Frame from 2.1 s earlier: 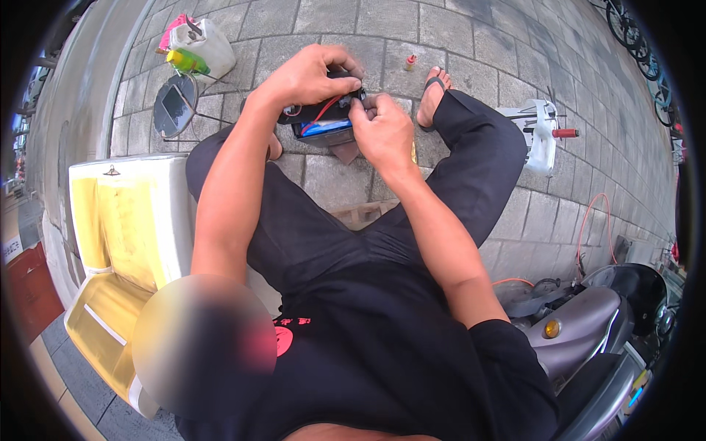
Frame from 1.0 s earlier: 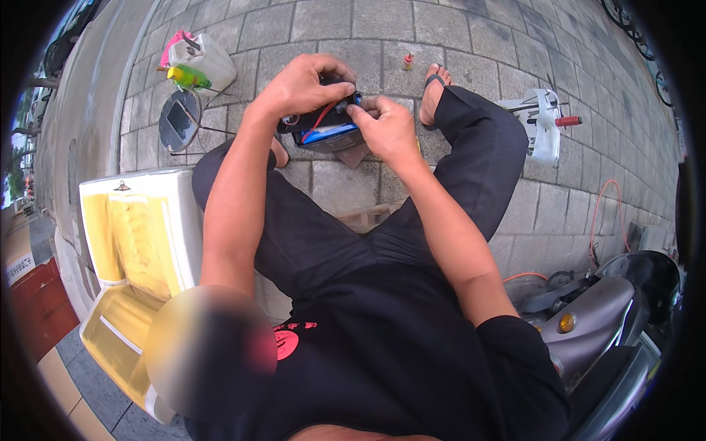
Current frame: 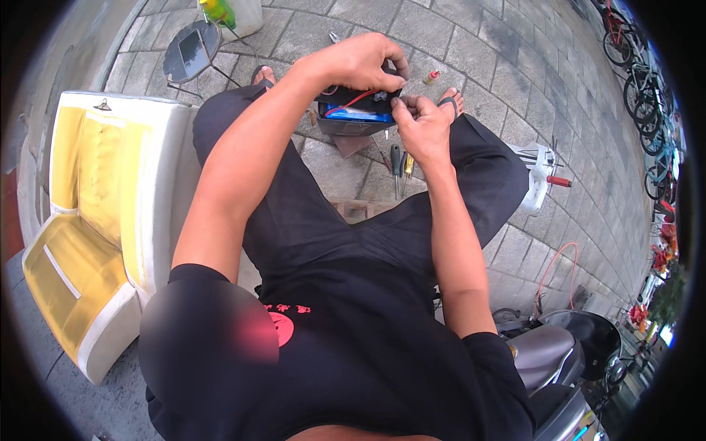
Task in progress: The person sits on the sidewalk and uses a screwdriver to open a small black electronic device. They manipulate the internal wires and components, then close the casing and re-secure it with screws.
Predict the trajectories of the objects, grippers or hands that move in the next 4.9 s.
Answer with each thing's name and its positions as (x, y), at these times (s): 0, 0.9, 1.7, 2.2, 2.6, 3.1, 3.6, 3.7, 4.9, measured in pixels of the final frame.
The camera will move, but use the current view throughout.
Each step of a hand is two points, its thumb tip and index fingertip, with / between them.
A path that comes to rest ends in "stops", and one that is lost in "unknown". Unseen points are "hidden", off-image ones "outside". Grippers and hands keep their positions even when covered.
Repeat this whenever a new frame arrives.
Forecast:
black battery case with wired lid: (355, 107) (365, 102) (384, 98) stops
left hand: (398, 86)/(397, 76) (379, 87)/(387, 78) (364, 103)/(381, 82) (375, 103)/(387, 80) stops
right hand: (394, 103)/(399, 103) (376, 109)/(378, 111) (373, 116)/(380, 115) (374, 122)/(383, 118) (377, 123)/(385, 110) (376, 122)/(383, 102) (377, 122)/(382, 102) (376, 123)/(383, 101) (374, 133)/(378, 101)

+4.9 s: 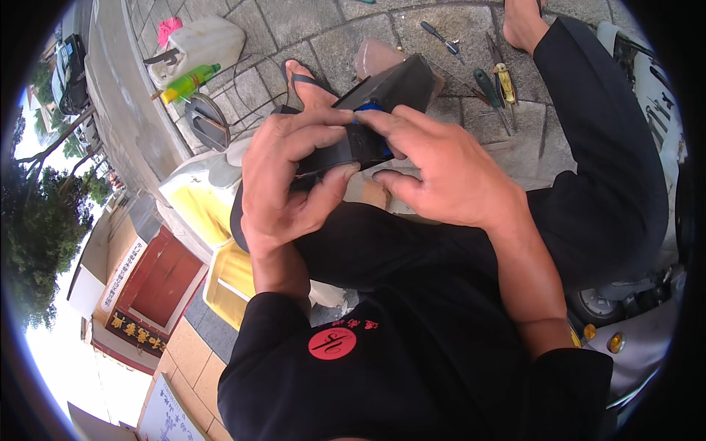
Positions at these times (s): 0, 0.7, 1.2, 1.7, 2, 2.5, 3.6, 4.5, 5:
black battery case with wired lid: (364, 117) (365, 123) (364, 121) (356, 133) (355, 105) (357, 101) (338, 137) (332, 146) (340, 143)
left hand: (351, 164)/(336, 129) (348, 159)/(336, 125) (350, 159)/(335, 126) (361, 128)/(344, 80) (255, 120)/(237, 69) (307, 151)/(292, 99) (325, 144)/(300, 96) (320, 143)/(301, 101) (320, 135)/(306, 96)
right hand: (386, 174)/(368, 120) (380, 164)/(365, 114) (374, 162)/(364, 112) (386, 124)/(383, 74) (393, 95)/(393, 40) (416, 78)/(417, 38) (300, 133)/(285, 98) (297, 152)/(278, 104) (299, 146)/(285, 101)

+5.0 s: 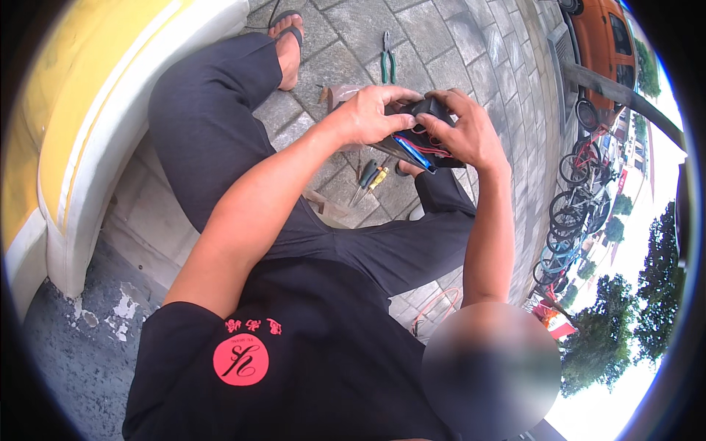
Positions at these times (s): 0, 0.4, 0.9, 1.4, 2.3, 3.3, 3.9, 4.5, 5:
left hand: (412, 122)/(418, 100) (392, 131)/(414, 98) (400, 130)/(410, 99) (401, 127)/(409, 99) (389, 114)/(409, 74) (385, 125)/(412, 77) (384, 123)/(410, 77) (388, 126)/(415, 82) (391, 126)/(424, 86)
right hand: (426, 119)/(433, 96) (423, 117)/(431, 95) (422, 118)/(430, 96) (420, 117)/(427, 95) (416, 161)/(438, 138) (416, 155)/(429, 137) (410, 153)/(426, 137) stops

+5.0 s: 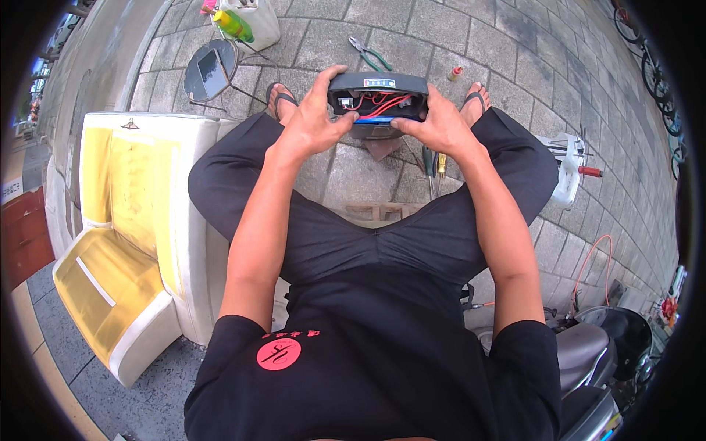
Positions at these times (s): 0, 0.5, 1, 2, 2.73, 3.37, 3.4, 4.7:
right hand: (398, 122)/(417, 92) (398, 118)/(417, 91) (398, 118)/(417, 91) (385, 119)/(428, 89) (390, 120)/(424, 91) (404, 121)/(417, 95) (404, 121)/(417, 96) (411, 115)/(417, 101)

